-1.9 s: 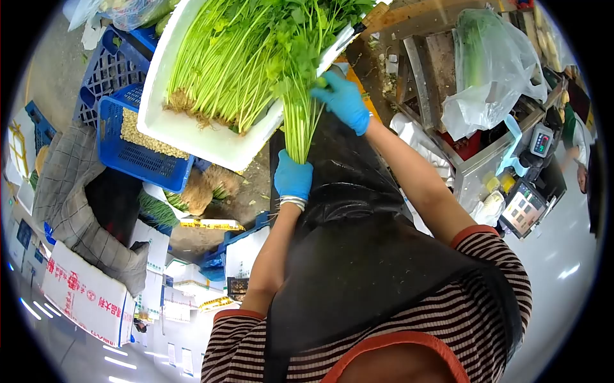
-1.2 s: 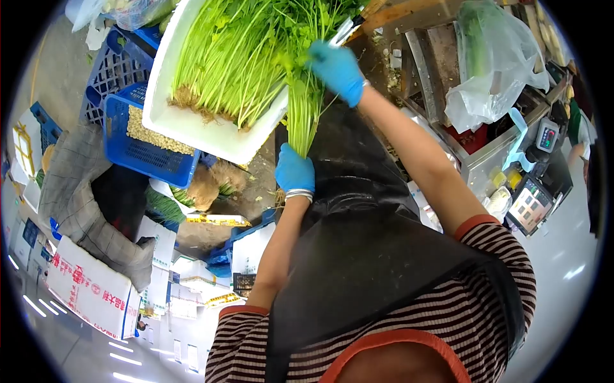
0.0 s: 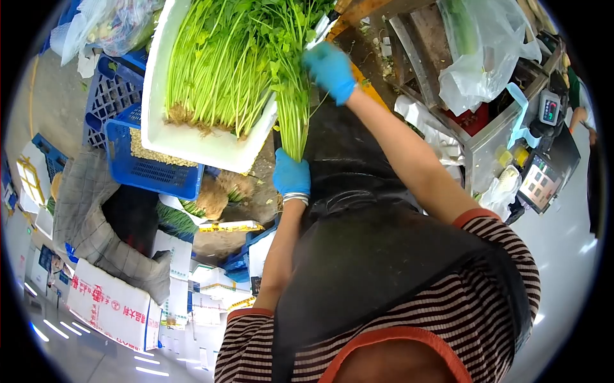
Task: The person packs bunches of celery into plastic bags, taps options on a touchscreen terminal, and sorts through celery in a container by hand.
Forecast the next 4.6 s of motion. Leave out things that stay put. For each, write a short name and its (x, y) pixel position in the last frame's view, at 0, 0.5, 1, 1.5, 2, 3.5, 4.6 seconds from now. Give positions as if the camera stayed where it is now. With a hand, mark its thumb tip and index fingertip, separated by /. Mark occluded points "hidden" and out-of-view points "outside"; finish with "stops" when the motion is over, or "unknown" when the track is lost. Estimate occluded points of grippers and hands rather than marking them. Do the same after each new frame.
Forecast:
large celery bunch: (293, 88) (286, 97) (284, 105) (285, 109) (285, 107) (287, 112) (333, 90)
thin leafy celery stalks: hidden hidden (328, 134) (336, 154) (371, 149) hidden hidden
left hand: (299, 160)/(286, 154) (306, 162)/(292, 150) (285, 164)/(302, 145) (310, 164)/(310, 149) (306, 166)/(302, 147) (299, 163)/(303, 151) (298, 136)/(262, 113)
right hand: (301, 60)/(309, 57) (297, 125)/(304, 114) (302, 192)/(304, 183) (372, 178)/(368, 174) (442, 202)/(445, 197) (368, 118)/(365, 125) (342, 136)/(324, 122)

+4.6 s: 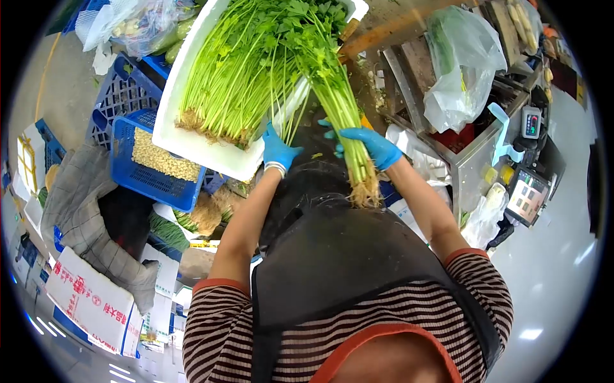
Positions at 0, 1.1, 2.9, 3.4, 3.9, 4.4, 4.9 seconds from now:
large celery bunch: (336, 101) (348, 116) (453, 68) stops
small celery bunch: hidden hidden hidden hidden (254, 89) (253, 90) (241, 90)
left hand: (301, 144)/(272, 121) (326, 142)/(324, 129) (285, 47)/(278, 47) (209, 144)/(205, 141) (227, 115)/(210, 110) (224, 114)/(211, 110) (212, 119)/(207, 111)
right hand: (343, 133)/(327, 125) (388, 173)/(383, 145) (441, 125)/(429, 121) (338, 140)/(337, 125) (313, 145)/(306, 122) (302, 139)/(297, 122) (276, 135)/(271, 121)

